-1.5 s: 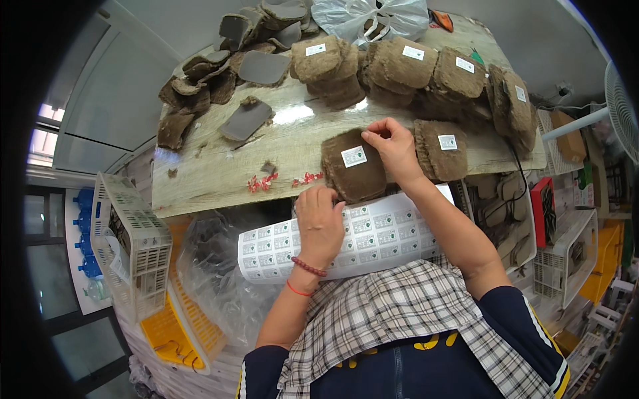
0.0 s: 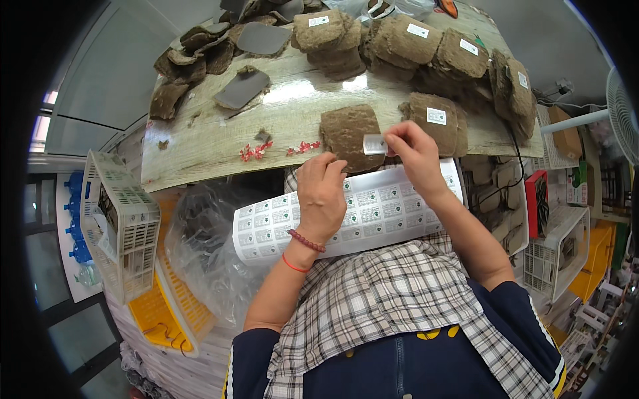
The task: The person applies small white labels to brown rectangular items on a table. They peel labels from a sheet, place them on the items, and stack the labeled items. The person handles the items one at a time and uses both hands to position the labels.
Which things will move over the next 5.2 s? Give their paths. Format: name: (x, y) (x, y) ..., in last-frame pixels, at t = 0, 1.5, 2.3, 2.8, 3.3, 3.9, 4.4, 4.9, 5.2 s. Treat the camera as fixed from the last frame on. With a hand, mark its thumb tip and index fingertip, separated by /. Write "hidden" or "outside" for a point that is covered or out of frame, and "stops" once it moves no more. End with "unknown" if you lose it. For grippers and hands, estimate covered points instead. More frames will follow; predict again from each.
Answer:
brown furry pad: (350, 136) (350, 136) (353, 141) (430, 117) stops
small white label: (374, 145) (356, 136) (353, 132) (432, 107) stops
small white label: hidden hidden hidden hidden (353, 191) (370, 143) (357, 133) stops
left hand: (343, 175)/(345, 162) (365, 185)/(357, 140) (328, 183)/(321, 170) (331, 196)/(326, 186) (341, 189)/(338, 185) (334, 173)/(336, 166) (345, 172)/(351, 152) (359, 180)/(354, 140) (366, 186)/(356, 142)
right hand: (387, 137)/(386, 137) (364, 126)/(367, 123) (366, 111)/(372, 110) (447, 102)/(451, 93) (374, 193)/(368, 186) (384, 138)/(382, 137) (365, 123)/(368, 125) (365, 125)/(369, 126) (363, 131)/(368, 127)

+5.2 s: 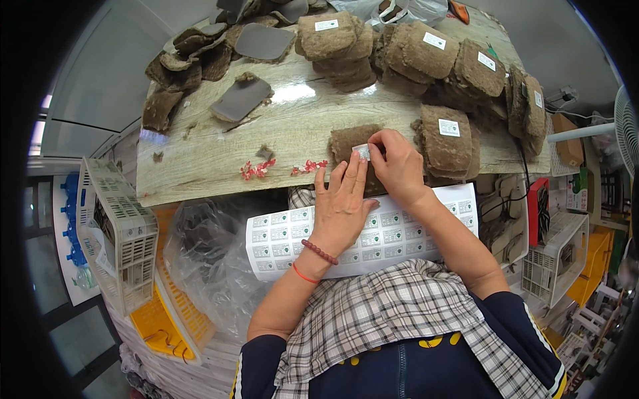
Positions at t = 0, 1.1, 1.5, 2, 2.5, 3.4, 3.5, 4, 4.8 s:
brown furry pad: (359, 158) (359, 158) (363, 157) (437, 140) stops
small white label: (361, 153) (359, 145) (363, 144) (438, 130) stops
small white label: hidden hidden hidden hidden (342, 210) (358, 151) stops
left hand: (373, 205)/(364, 160) (367, 198)/(358, 157) (359, 194)/(332, 149) (333, 216)/(327, 207) (328, 210)/(328, 206) (345, 195)/(352, 172) (345, 195)/(352, 172) (358, 198)/(352, 162) (373, 200)/(355, 157)
right hand: (372, 148)/(376, 144) (365, 139)/(376, 127) (376, 128)/(389, 118) (381, 195)/(380, 188) (357, 212)/(358, 208) (367, 141)/(368, 141) (367, 141)/(368, 141) (365, 145)/(369, 144) (362, 146)/(379, 124)

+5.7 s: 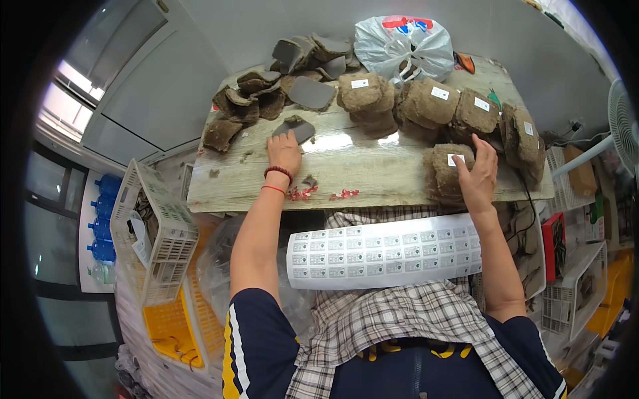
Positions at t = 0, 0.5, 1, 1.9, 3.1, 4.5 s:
brown furry pad with gray backing: (294, 131) (375, 176) (378, 184) stops
small white label: hidden hidden hidden (354, 237) (378, 186) (374, 185)
left hand: (294, 143)/(291, 136) (361, 175)/(367, 167) (354, 231)/(351, 221) (341, 236)/(342, 232) (365, 215)/(372, 198) (379, 214)/(370, 187)
right hand: (458, 158)/(473, 138) (380, 144)/(378, 149) (383, 160)/(381, 149) (368, 235)/(366, 232) (384, 176)/(387, 175) (372, 178)/(389, 166)

